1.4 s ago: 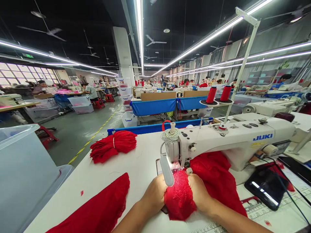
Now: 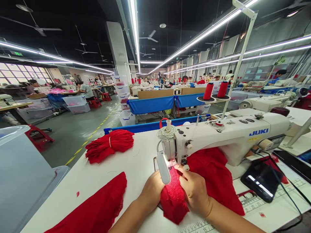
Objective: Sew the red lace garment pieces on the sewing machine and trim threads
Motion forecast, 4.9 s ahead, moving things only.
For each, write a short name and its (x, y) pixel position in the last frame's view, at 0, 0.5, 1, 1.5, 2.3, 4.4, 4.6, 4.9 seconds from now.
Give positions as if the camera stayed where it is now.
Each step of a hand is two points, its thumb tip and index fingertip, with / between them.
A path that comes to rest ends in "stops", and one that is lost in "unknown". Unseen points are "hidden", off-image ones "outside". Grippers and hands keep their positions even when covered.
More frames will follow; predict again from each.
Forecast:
red lace garment piece: (174, 195) (172, 199) (180, 194) (183, 195) (182, 201) stops
left hand: (168, 180)/(166, 186) (171, 180)/(169, 188) (170, 182)/(167, 190) (171, 183)/(168, 190) (170, 182)/(171, 183) (172, 183)/(172, 189) stops
right hand: (179, 180)/(174, 181) (179, 182)/(174, 190) (182, 180)/(183, 189) (187, 173)/(182, 179) (181, 180)/(177, 187) (180, 176)/(177, 183) (181, 178)/(175, 182) (181, 179)/(176, 184)

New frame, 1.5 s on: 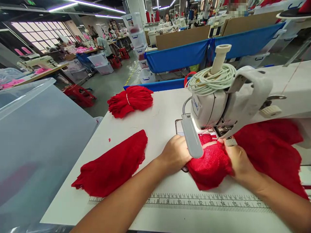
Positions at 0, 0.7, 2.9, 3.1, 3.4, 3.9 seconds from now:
red lace garment piece: (209, 164) (208, 171) (206, 170) (206, 171) stops
left hand: (194, 149)/(189, 155) (193, 149)/(194, 149) (196, 151)/(195, 155) (196, 151)/(198, 156) (194, 147)/(198, 155) (195, 147)/(194, 157)
right hand: (218, 143)/(210, 148) (210, 151)/(202, 155) (209, 146)/(202, 151) (211, 148)/(200, 150) (209, 149)/(200, 151) (211, 148)/(201, 150)

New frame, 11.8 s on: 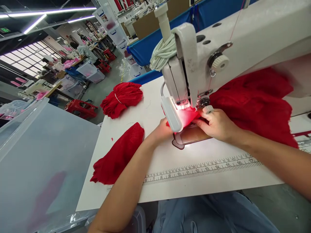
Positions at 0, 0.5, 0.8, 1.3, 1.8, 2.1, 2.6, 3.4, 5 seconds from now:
red lace garment piece: (187, 118) (194, 134) (196, 136) (191, 137) (192, 137) (194, 140) (193, 141) (193, 137) (194, 142)
left hand: (183, 121)/(178, 124) (183, 127)/(177, 135) unknown
right hand: (195, 117)/(194, 121) (197, 128)/(198, 133) (198, 128)/(197, 133) (206, 117)/(197, 119) (202, 119)/(190, 119) (197, 118)/(188, 118) (193, 117)/(192, 124) (192, 117)/(187, 121) (195, 121)/(192, 127)

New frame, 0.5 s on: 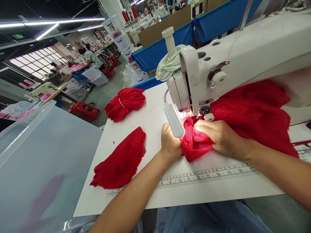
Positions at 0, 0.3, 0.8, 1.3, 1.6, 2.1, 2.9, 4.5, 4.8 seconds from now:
red lace garment piece: (195, 140) (197, 142) (193, 143) (194, 143) (195, 145) (195, 147) (194, 143) (195, 148) (195, 151)
right hand: (199, 134)/(199, 139) (199, 134)/(198, 139) (207, 123)/(198, 125) (203, 126)/(192, 125) (198, 125)/(190, 124) (195, 124)/(193, 129) (194, 123)/(188, 127) (196, 128)/(193, 133) unknown

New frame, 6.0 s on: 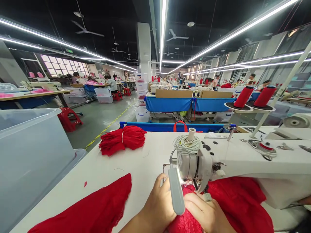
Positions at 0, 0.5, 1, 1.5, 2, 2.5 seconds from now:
red lace garment piece: (186, 217) outside outside outside outside outside
right hand: (184, 217)/(182, 210) (192, 211)/(183, 210) (196, 208)/(189, 209) (196, 205)/(189, 206) (195, 202)/(188, 202) (195, 201)/(190, 207)

